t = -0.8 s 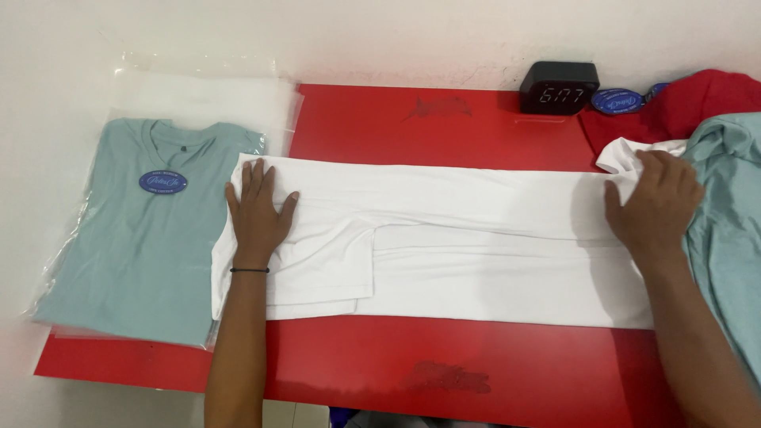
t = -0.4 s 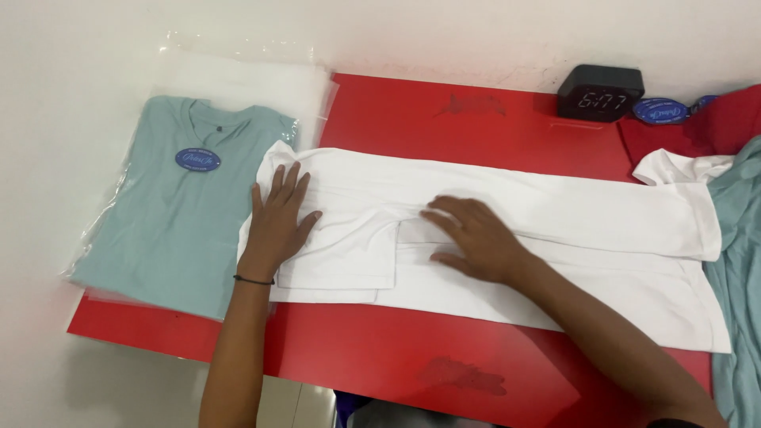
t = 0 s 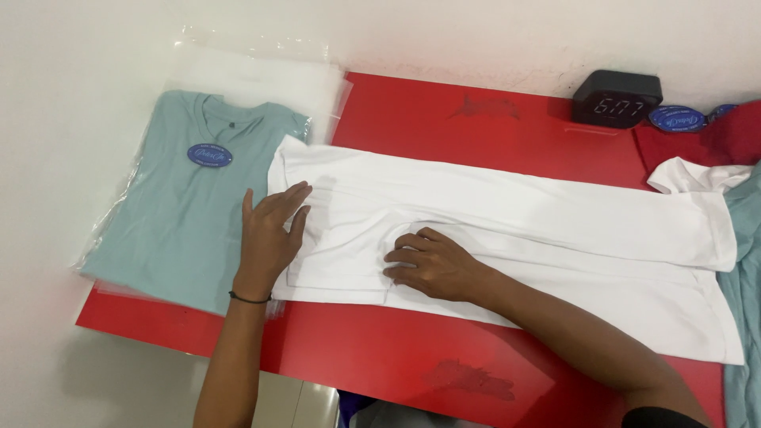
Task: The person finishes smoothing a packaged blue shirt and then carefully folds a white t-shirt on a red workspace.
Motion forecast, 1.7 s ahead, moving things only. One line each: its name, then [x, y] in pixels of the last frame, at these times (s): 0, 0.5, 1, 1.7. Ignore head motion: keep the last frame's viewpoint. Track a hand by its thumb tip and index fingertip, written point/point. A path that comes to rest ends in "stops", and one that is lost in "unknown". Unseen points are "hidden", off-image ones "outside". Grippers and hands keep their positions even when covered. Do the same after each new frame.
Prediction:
left hand: [308, 209]/[313, 190] [346, 270]/[360, 234] [333, 266]/[347, 236] [301, 172]/[298, 172]
right hand: [395, 283]/[393, 275] [402, 242]/[399, 240] [406, 226]/[400, 220] [403, 181]/[409, 179]

